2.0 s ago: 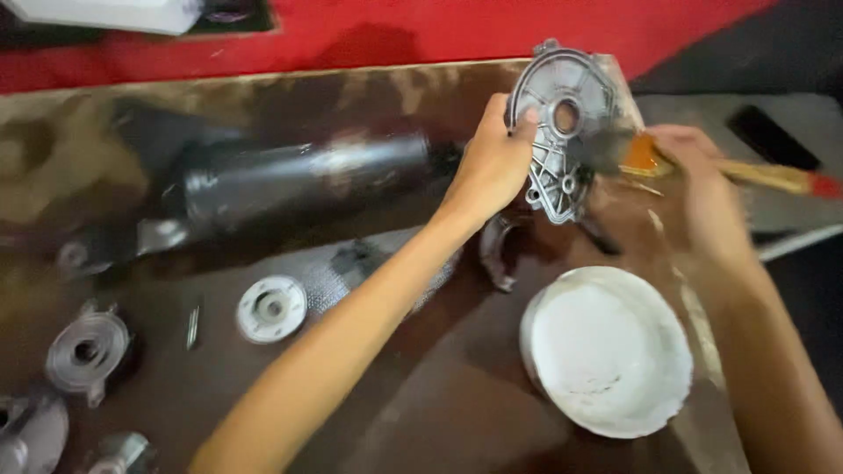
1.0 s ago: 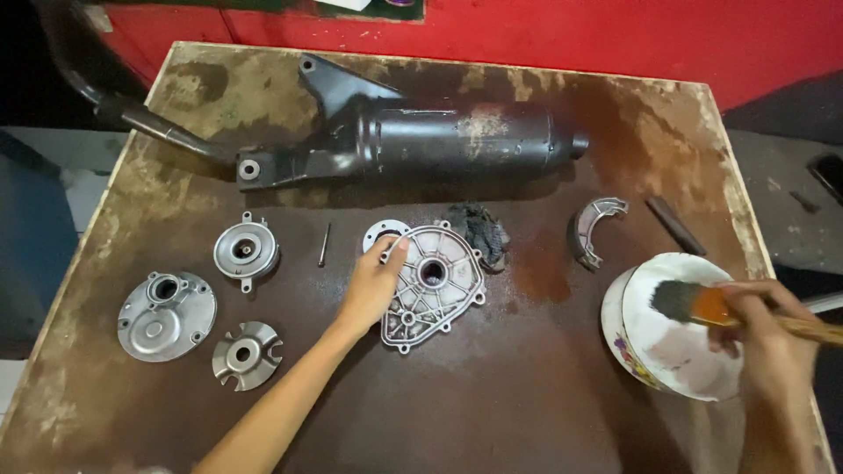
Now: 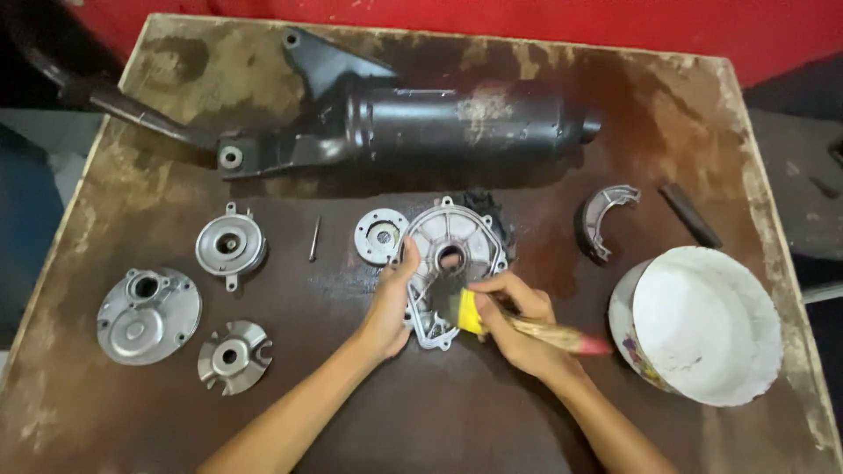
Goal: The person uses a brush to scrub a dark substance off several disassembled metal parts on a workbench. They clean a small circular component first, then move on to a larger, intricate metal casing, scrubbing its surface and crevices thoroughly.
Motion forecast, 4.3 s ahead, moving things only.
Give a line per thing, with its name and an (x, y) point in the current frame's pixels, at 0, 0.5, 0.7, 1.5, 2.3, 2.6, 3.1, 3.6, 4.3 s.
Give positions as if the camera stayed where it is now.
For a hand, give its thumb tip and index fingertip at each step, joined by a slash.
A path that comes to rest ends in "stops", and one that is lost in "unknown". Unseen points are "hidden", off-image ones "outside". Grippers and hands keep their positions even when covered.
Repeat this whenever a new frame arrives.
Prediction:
ribbed silver metal casing: (448, 270) (443, 271) (444, 269) (443, 268) (433, 269) (441, 259) stops
yellow paintbrush with red tip: (514, 321) (525, 328) (549, 296) (541, 301) (530, 307) (528, 310) (548, 284) (548, 277) (530, 311)
left hand: (412, 243)/(442, 248) (422, 249)/(440, 248) (422, 246)/(438, 245) (413, 242)/(434, 246) (400, 236)/(423, 242) (405, 231)/(431, 229) (405, 224)/(439, 226) (405, 219)/(436, 222) (401, 223)/(431, 227)
right hand: (476, 299)/(473, 294) (497, 292)/(498, 291) (520, 261)/(514, 259) (511, 269)/(506, 270) (496, 278)/(493, 279) (494, 278)/(493, 277) (521, 248)/(516, 250) (520, 246)/(515, 245) (490, 293)/(488, 294)

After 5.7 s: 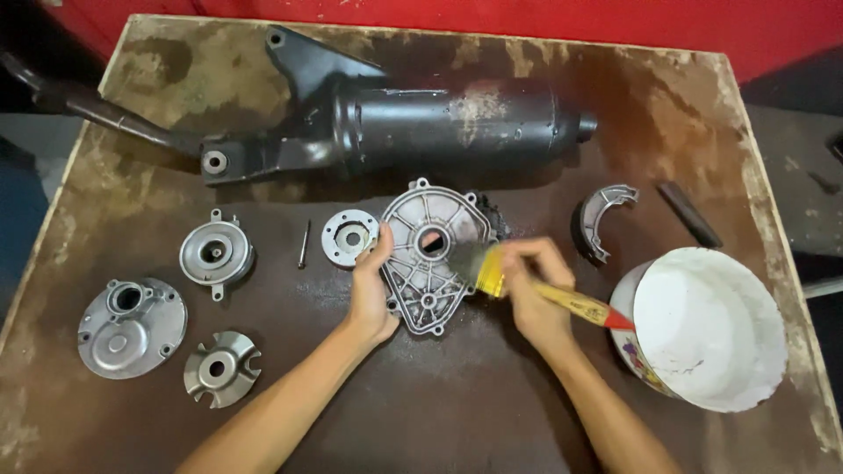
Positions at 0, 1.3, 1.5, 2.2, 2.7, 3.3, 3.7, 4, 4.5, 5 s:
ribbed silver metal casing: (429, 257) (449, 279) (450, 273) (442, 268) (446, 262) (425, 250) (432, 255) (431, 257) (439, 263) (440, 267)
yellow paintbrush with red tip: (537, 290) (526, 277) (502, 320) (524, 291) (512, 303) (543, 293) (539, 298) (538, 291) (535, 299) (529, 301)
left hand: (385, 220)/(423, 220) (419, 243)/(445, 247) (411, 237)/(433, 244) (405, 232)/(429, 237) (398, 230)/(411, 233) (370, 224)/(409, 217) (377, 225)/(412, 221) (379, 224)/(413, 220) (392, 228)/(425, 230) (402, 232)/(416, 216)
right hand: (505, 255)/(501, 255) (496, 251)/(491, 240) (467, 296)/(461, 285) (491, 255)/(483, 246) (480, 274)/(474, 269) (513, 256)/(507, 253) (502, 273)/(496, 272) (509, 262)/(502, 262) (495, 270)/(492, 275) (487, 283)/(481, 288)

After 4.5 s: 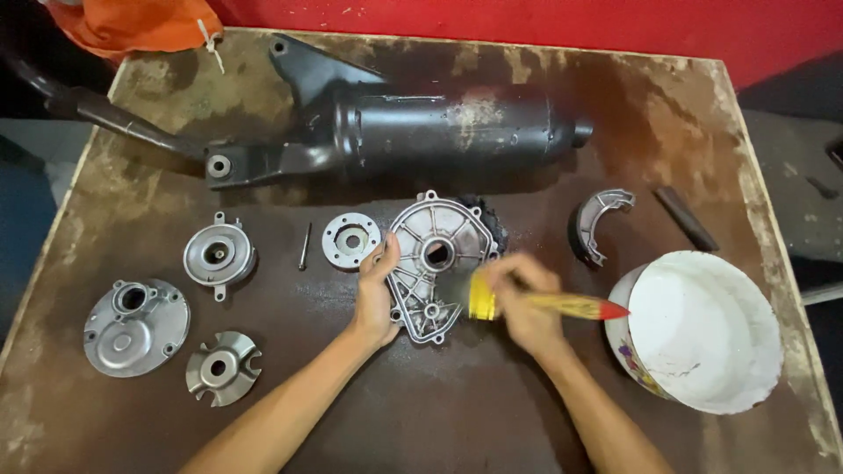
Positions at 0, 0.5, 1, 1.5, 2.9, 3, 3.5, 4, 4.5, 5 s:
yellow paintbrush with red tip: (531, 302) (525, 304) (516, 313) (500, 316) (491, 311) (508, 287) (512, 302) (512, 317) (523, 303) (527, 299)
right hand: (492, 273)/(489, 278) (483, 286)/(478, 291) (479, 293)/(474, 293) (466, 298)/(458, 288) (451, 289)/(451, 257) (480, 260)/(479, 235) (477, 272)/(470, 257) (475, 289)/(463, 279) (483, 279)/(471, 274) (489, 276)/(477, 275)

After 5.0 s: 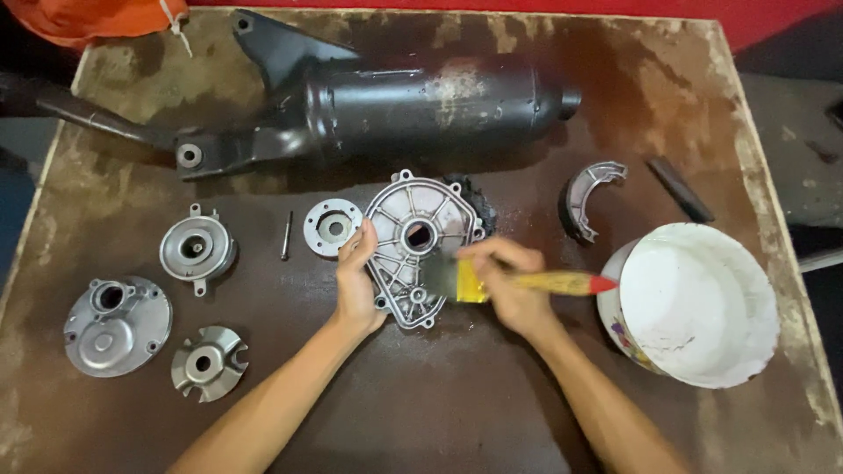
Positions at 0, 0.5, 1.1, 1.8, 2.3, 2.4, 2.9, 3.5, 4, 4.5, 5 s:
ribbed silver metal casing: (416, 248) (412, 247) (411, 245) (414, 252) (406, 239) (410, 245) (417, 249) (423, 260) stops
yellow paintbrush with red tip: (515, 280) (509, 283) (529, 265) (509, 315) (515, 292) (513, 294) (490, 299) (471, 275) (783, 329) (812, 311) (472, 291)
left hand: (364, 219)/(396, 217) (358, 218)/(392, 217) (356, 214)/(391, 211) (361, 219)/(397, 215) (351, 208)/(395, 204) (353, 211)/(394, 205) (369, 218)/(401, 214) (378, 222)/(409, 224) (377, 224)/(411, 220) (381, 221)/(412, 220) (378, 228)/(403, 235)
right hand: (475, 258)/(463, 259) (468, 260)/(461, 259) (502, 232)/(496, 230) (456, 307)/(447, 294) (459, 276)/(456, 261) (456, 294)/(452, 283) (434, 295)/(427, 275) (423, 257)/(416, 237) (697, 271)/(696, 263) (757, 263)/(747, 254) (425, 267)/(423, 241)

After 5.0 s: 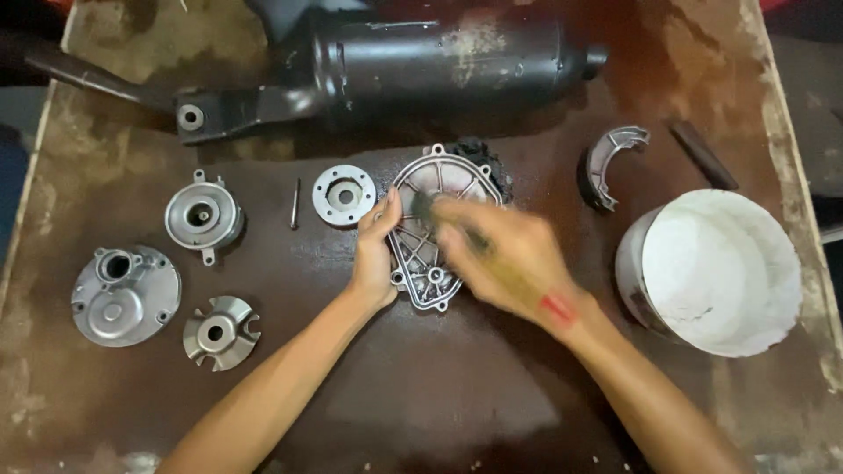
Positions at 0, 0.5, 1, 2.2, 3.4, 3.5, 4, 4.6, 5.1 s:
yellow paintbrush with red tip: (491, 261) (509, 219) (501, 233) (543, 247) (525, 276) (549, 249) (537, 263) (545, 248) (535, 258)
left hand: (390, 197)/(414, 204) (394, 189)/(429, 199) (391, 195)/(414, 197) (384, 188)/(421, 190) (373, 186)/(413, 183) (376, 187)/(417, 189) (374, 186)/(411, 183) stops
right hand: (443, 235)/(440, 209) (461, 181)/(455, 160) (443, 225)/(432, 211) (498, 210)/(491, 187) (475, 262)/(462, 251) (499, 219)/(485, 209) (485, 245)/(473, 236) (507, 213)/(495, 202) (484, 244)/(470, 236)

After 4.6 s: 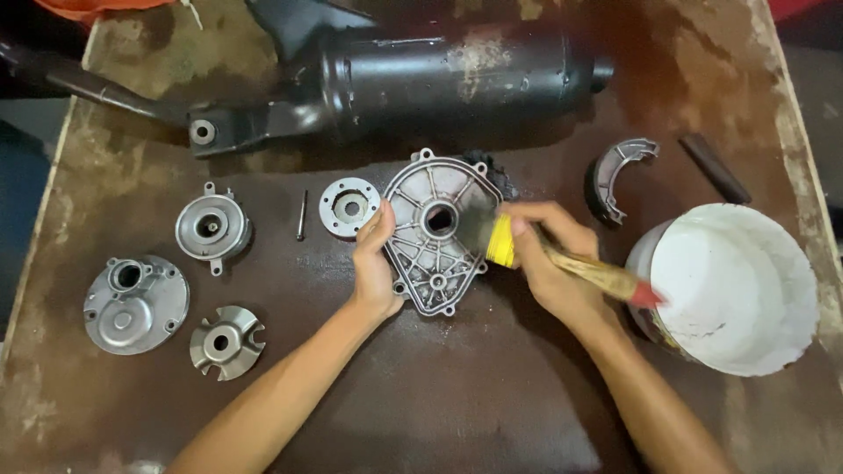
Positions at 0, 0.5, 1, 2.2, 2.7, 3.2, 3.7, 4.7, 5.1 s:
yellow paintbrush with red tip: (553, 259) (543, 269) (533, 287) (551, 258) (542, 275) (542, 273) (549, 269) (548, 269) (544, 283)
right hand: (513, 224)/(502, 213) (491, 255)/(477, 247) (480, 271)/(468, 262) (510, 223)/(500, 215) (488, 262)/(474, 251) (493, 244)/(484, 232) (505, 232)/(499, 215) (500, 239)/(487, 233) (497, 250)/(486, 240)

